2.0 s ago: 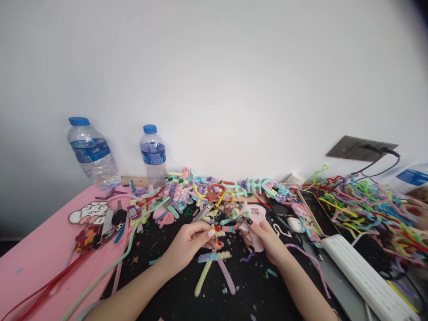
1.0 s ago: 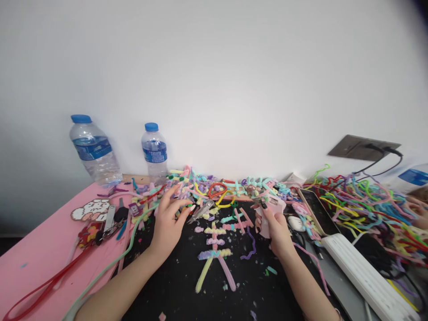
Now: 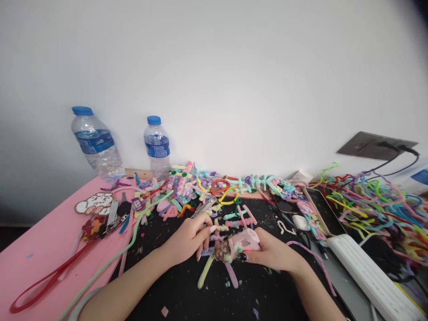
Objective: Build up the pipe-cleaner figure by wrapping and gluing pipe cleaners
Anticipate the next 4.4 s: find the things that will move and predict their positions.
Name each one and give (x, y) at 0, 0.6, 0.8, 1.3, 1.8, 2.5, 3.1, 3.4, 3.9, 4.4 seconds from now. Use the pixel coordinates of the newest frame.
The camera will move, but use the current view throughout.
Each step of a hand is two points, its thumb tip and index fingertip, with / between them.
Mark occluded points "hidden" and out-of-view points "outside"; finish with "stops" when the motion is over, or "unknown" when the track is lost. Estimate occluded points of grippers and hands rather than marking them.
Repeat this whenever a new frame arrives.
pink hot glue gun: (242, 242) (242, 243) (242, 243) (242, 246) (250, 230) (256, 202) (256, 208) stops
left hand: (213, 226)/(210, 232) (215, 227)/(210, 233) (214, 226)/(210, 233) (214, 226)/(209, 233) (214, 227)/(209, 234) (208, 226)/(220, 222) (212, 229)/(222, 225) (213, 231)/(222, 230) (213, 231)/(223, 223) (213, 231)/(224, 224)
right hand: (240, 257)/(232, 250) (238, 255)/(234, 252) (238, 256)/(235, 253) (241, 259)/(244, 262) (250, 238)/(250, 241) (264, 215)/(263, 197) (227, 233)/(221, 232) (228, 232)/(222, 232) (228, 233)/(222, 237) (227, 234)/(222, 236)

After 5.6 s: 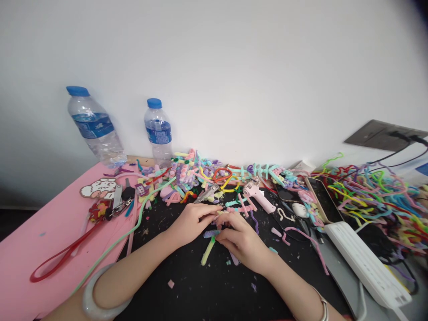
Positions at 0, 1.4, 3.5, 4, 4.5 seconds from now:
left hand: (215, 215)/(224, 209) (215, 216)/(223, 209) (204, 195)/(222, 183) (138, 170)/(138, 171) (136, 176)/(139, 174)
right hand: (220, 237)/(217, 244) (219, 238)/(215, 242) (242, 217)/(234, 218) (243, 215)/(238, 220) (244, 213)/(239, 219)

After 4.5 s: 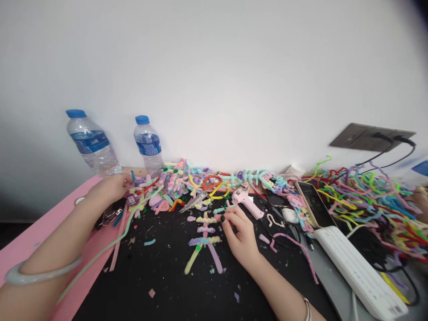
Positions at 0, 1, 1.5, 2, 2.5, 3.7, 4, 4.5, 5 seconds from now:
long pale pink pipe cleaner: hidden hidden (226, 250) (260, 237) (245, 211) (235, 252) (235, 256) (235, 259) (234, 261)
right hand: (225, 218)/(220, 225) (222, 223)/(217, 221) (215, 234)/(220, 237) (226, 219)/(229, 232) (226, 220)/(230, 233) (220, 224)/(213, 222) (216, 226)/(211, 229) stops

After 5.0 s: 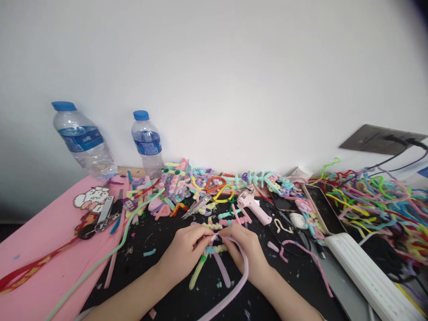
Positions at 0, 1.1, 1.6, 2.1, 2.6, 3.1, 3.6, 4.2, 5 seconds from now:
long pale pink pipe cleaner: (245, 276) (240, 282) (228, 299) (224, 307) (232, 311) (234, 298) (220, 303) (220, 314) (222, 317)
left hand: (210, 236)/(214, 241) (209, 238)/(208, 248) (211, 232)/(211, 248) (214, 239)/(211, 257) (213, 239)/(208, 257) (211, 234)/(208, 247) (211, 235)/(209, 247) (211, 238)/(206, 253) (217, 241)/(213, 258)
right hand: (224, 236)/(218, 240) (221, 243)/(215, 245) (223, 241)/(220, 250) (218, 248)/(219, 263) (219, 252)/(218, 265) (223, 242)/(222, 256) (223, 243)/(219, 254) (222, 246)/(221, 260) (221, 249)/(219, 263)

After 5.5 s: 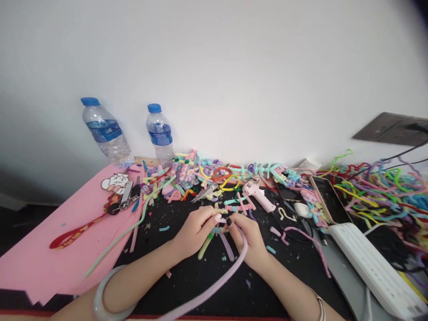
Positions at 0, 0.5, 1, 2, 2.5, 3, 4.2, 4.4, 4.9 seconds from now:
red and yellow scissors: (221, 182) (221, 182) (221, 182) (221, 182) (221, 182) (221, 182) (220, 178) (225, 168) (245, 182)
long pale pink pipe cleaner: (227, 275) (233, 271) (227, 274) (239, 275) (244, 269) (238, 258) (221, 221) (223, 223) (216, 223)
left hand: (218, 215)/(215, 226) (218, 215)/(219, 224) (218, 219)/(216, 228) (222, 222)/(218, 234) (221, 219)/(221, 228) (213, 208)/(214, 217) (195, 187)/(197, 194) stops
right hand: (230, 222)/(227, 234) (231, 220)/(230, 232) (230, 223)/(229, 235) (228, 229)/(226, 239) (232, 220)/(231, 230) (233, 217)/(229, 214) (229, 176)/(222, 174) (236, 168)/(228, 166) (247, 189)/(253, 192)

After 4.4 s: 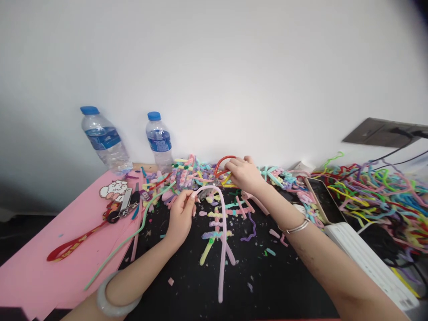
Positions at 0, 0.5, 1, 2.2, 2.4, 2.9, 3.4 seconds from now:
red and yellow scissors: (224, 173) (243, 186) (237, 207) (228, 217) (228, 218) (228, 219) (234, 206)
long pale pink pipe cleaner: (224, 227) (217, 228) (156, 196) (171, 174) (174, 174) (176, 175) (174, 199)
left hand: (195, 194)/(197, 201) (194, 193)/(196, 199) (197, 192)/(196, 198) (205, 199)/(201, 205) (205, 198)/(201, 205) (205, 199)/(201, 204) (208, 199)/(206, 208)
right hand: (234, 173)/(227, 171) (246, 193)/(251, 196) (235, 214)/(243, 212) (226, 223)/(238, 226) (224, 223)/(237, 226) (225, 223)/(237, 228) (233, 211)/(239, 209)

